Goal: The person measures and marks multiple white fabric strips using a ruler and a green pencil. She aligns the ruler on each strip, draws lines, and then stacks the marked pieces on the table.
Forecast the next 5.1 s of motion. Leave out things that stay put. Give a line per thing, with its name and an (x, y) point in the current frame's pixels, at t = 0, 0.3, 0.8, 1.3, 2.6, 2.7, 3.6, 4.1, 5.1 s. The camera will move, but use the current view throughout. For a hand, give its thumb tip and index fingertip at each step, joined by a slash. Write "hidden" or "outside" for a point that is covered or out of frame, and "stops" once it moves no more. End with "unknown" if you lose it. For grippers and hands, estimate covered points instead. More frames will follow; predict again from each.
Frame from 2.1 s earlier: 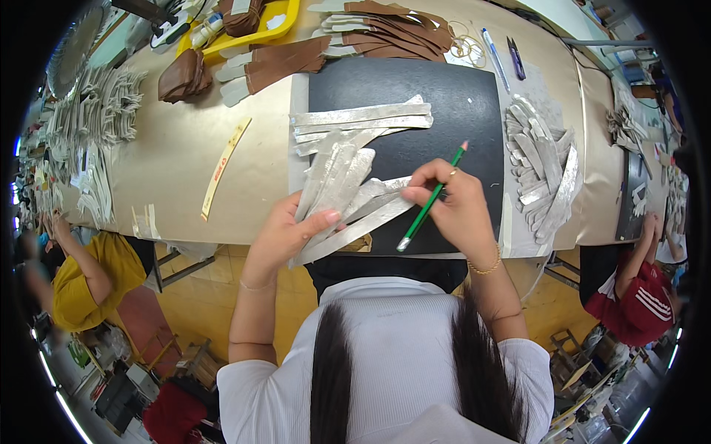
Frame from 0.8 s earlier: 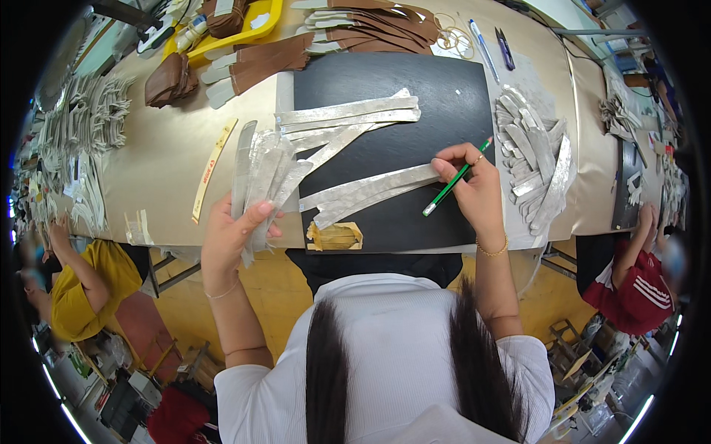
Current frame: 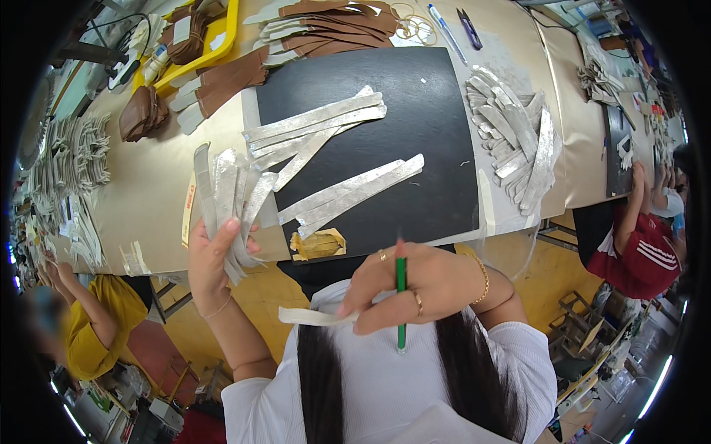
green pencil: (401, 294) (427, 208) (440, 150) (438, 194) (397, 174) (358, 187) (351, 193) (365, 193) (409, 201)
fanned bunch of white fabric strips: (231, 200) (233, 200) (262, 193) (277, 195) (280, 196) (290, 195) (300, 193) (302, 192) (283, 193)
left hand: (232, 215)/(236, 204) (226, 215)/(239, 205) (261, 206)/(266, 199) (281, 201)/(281, 201) (295, 218)/(296, 207) (307, 223)/(307, 212) (312, 220)/(313, 200) (312, 220)/(315, 207) (291, 211)/(292, 193)
right hand: (372, 322)/(360, 327) (391, 212)/(394, 207) (416, 147)/(421, 134) (415, 204)/(418, 195) (364, 169)/(367, 146) (325, 194)/(321, 168) (325, 206)/(324, 188) (331, 202)/(336, 189) (370, 201)/(378, 191)

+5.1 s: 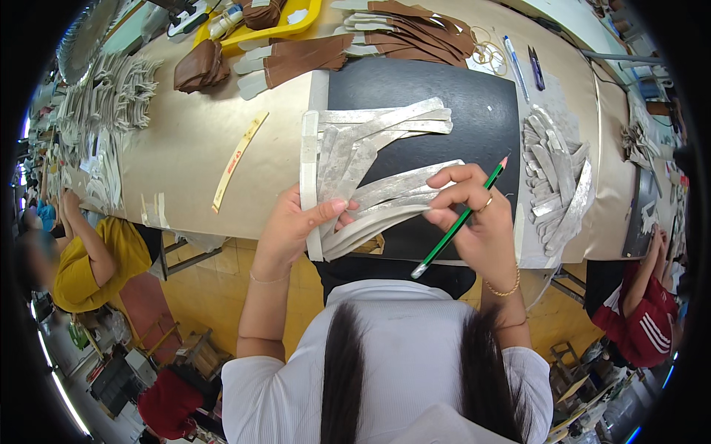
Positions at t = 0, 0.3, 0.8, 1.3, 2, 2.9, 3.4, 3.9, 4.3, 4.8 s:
green pencil: (461, 218) (480, 181) (428, 221) (441, 179) (393, 187) (439, 130) (437, 185) (470, 145) (471, 178) (482, 173)
fanned bunch of white fabric strips: (336, 181) (313, 176) (337, 182) (318, 173) (340, 191) hidden hidden hidden hidden hidden
left hand: (341, 200)/(342, 183) (325, 206)/(320, 190) (350, 218)/(347, 205) (317, 196)/(320, 191) (346, 211)/(350, 210) (274, 176)/(289, 166) (346, 193)/(351, 167) (361, 188)/(347, 148) (395, 154)/(390, 129) (375, 134)/(370, 128)
right hand: (425, 209)/(436, 201) (462, 170)/(470, 161) (388, 208)/(393, 203) (410, 163)/(416, 156) (356, 188)/(366, 168) (411, 111)/(418, 105) (402, 170)/(397, 149) (440, 146)/(448, 128) (445, 171)/(450, 160) (458, 160)/(462, 150)

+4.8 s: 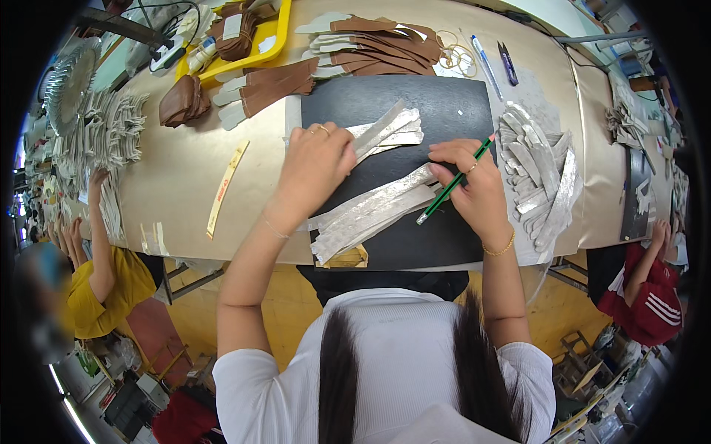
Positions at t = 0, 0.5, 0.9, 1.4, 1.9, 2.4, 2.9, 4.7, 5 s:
green pencil: (457, 179) (451, 187) (453, 190) (456, 201) (470, 214) (469, 227) (441, 240) (420, 194) (419, 185)
small stack of white fabric strips: (358, 138) (355, 133) (339, 96) stops
left hand: (350, 151)/(346, 146) (356, 155)/(354, 123) (332, 111)/(340, 81) (386, 233)/(389, 208) (386, 239)/(395, 215) (388, 245)/(396, 228) (377, 242)/(378, 222) (320, 234)/(318, 242) (306, 226)/(288, 225)
right hand: (432, 168)/(434, 158) (432, 179)/(434, 169) (433, 182)/(438, 172) (434, 203)/(436, 187) (448, 213)/(449, 196) (451, 229)/(449, 215) (430, 245)/(432, 240) (405, 192)/(407, 187) (409, 185)/(414, 177)

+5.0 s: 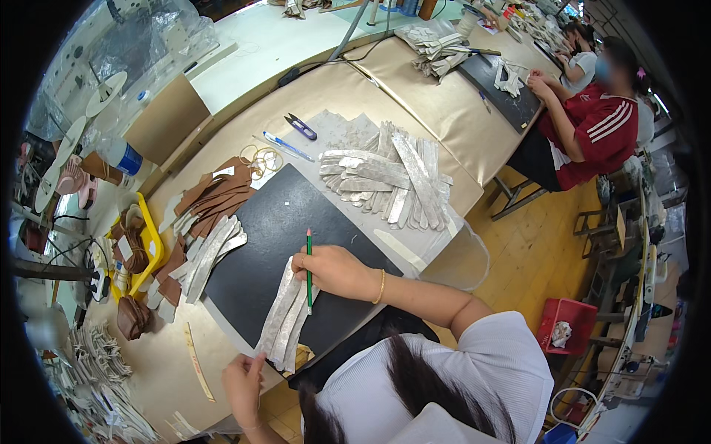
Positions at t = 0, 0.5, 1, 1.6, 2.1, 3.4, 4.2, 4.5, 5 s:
green pencil: (309, 272) (317, 300) (296, 289) (321, 242) (312, 251) (350, 257) (354, 264) (334, 273) (318, 281)
yellow ruler template: (198, 364) (198, 364) (198, 364) (198, 364) (193, 358) (281, 322) (281, 321) (278, 324) (280, 327)
wide stack of white fabric strips: (287, 314) (289, 305) (270, 285) (257, 281) stops
left hand: (265, 355)/(256, 362) (313, 331)/(276, 303) (273, 313)/(255, 289) (198, 347)/(182, 345) (200, 352)/(196, 352) (301, 316)/(291, 307) (302, 312)/(295, 302) stops
right hand: (302, 278)/(301, 270) (313, 314)/(306, 307) (294, 289)/(286, 286) (305, 246)/(307, 241) (294, 260)/(300, 250) (330, 258)/(325, 247) (320, 264)/(309, 251) (302, 291)/(303, 287) (295, 299)/(301, 294)

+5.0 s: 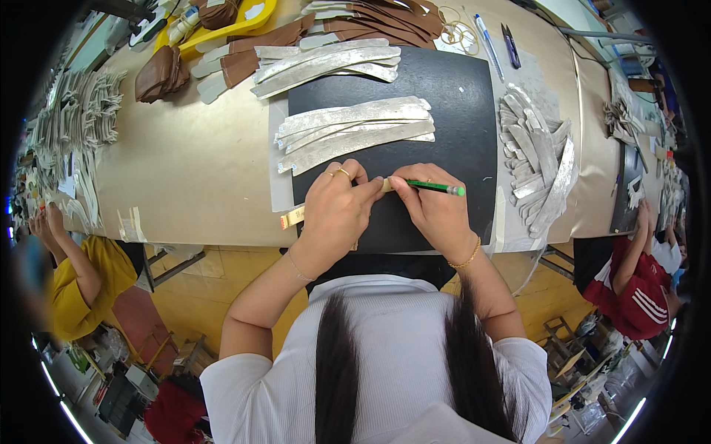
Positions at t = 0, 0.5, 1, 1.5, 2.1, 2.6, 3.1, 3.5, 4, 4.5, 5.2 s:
green pencil: (429, 185) (438, 137) (455, 161) (442, 186) (471, 188) (491, 201) (458, 193) (427, 195) (444, 163) (421, 147) (403, 164)
yellow ruler template: (349, 196) (355, 204) (311, 189) (341, 194) (356, 193) (357, 193) (355, 192) (353, 194) (353, 199) (345, 214) (286, 179)
white fabric strip: hidden hidden (374, 203) (374, 203) (374, 203) (374, 203) (374, 203) (374, 203) (374, 203) (368, 223) (365, 223)
white fabric strip: hidden hidden (373, 161) (363, 185) hidden hidden hidden hidden hidden (362, 208) (366, 212)
white fabric strip: hidden hidden hidden hidden hidden hidden hidden hidden hidden (350, 139) (352, 157)
left hand: (379, 192)/(382, 181) (381, 209)/(383, 193) (325, 197)/(322, 180) (358, 199)/(356, 184) (371, 198)/(373, 181) (374, 196)/(376, 182) (375, 196)/(377, 183) (377, 194)/(377, 181) (378, 202)/(378, 189) (363, 218)/(363, 202) (294, 180)/(289, 162)
right hand: (389, 181)/(397, 181) (427, 131)/(438, 126) (436, 152)/(449, 151) (432, 176)/(443, 174) (459, 168)/(468, 167) (463, 166)/(450, 151) (416, 176)/(415, 175) (390, 182)/(399, 183) (424, 142)/(427, 133) (399, 143)/(410, 130) (385, 160)/(392, 152)

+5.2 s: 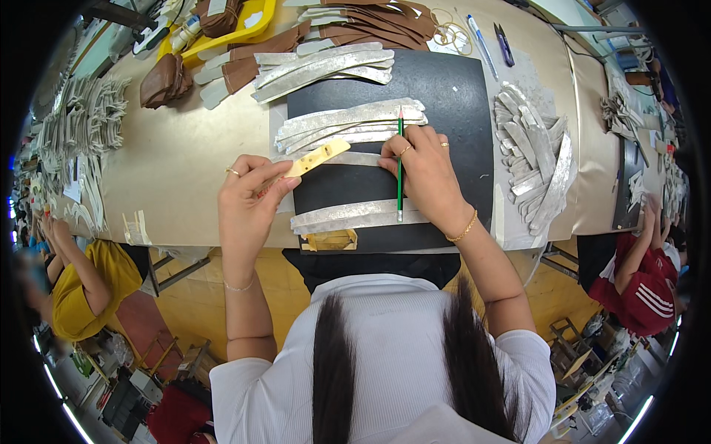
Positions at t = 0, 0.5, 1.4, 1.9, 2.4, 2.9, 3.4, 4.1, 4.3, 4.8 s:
green pencil: (400, 164) (418, 192) (468, 188) (438, 199) (422, 198) (426, 121) (437, 161) (440, 174) (475, 172) (471, 179)
yellow ruler template: (283, 178) (307, 184) (347, 199) (346, 200) (347, 200) (351, 204) (313, 180) (328, 190) (343, 190) (345, 190)
white fabric strip: (350, 159) (355, 193) hidden hidden hidden hidden (360, 202) stops
white fabric strip: hidden hidden hidden hidden hidden hidden (351, 142) (358, 187) hidden hidden
left hand: (294, 182)/(289, 164) (322, 189)/(316, 171) (369, 204)/(370, 188) (371, 203)/(373, 191) (372, 201)/(373, 191) (373, 209)/(373, 197) (323, 184)/(318, 168) (343, 193)/(341, 177) (362, 193)/(361, 180) (366, 195)/(367, 179)
right hand: (382, 161)/(389, 153) (402, 187)/(405, 185) (451, 169)/(452, 158) (396, 193)/(397, 190) (387, 192)/(393, 190) (412, 116)/(417, 104) (418, 149)/(420, 137) (423, 169)/(426, 153) (454, 158)/(461, 143) (455, 160)/(460, 143)

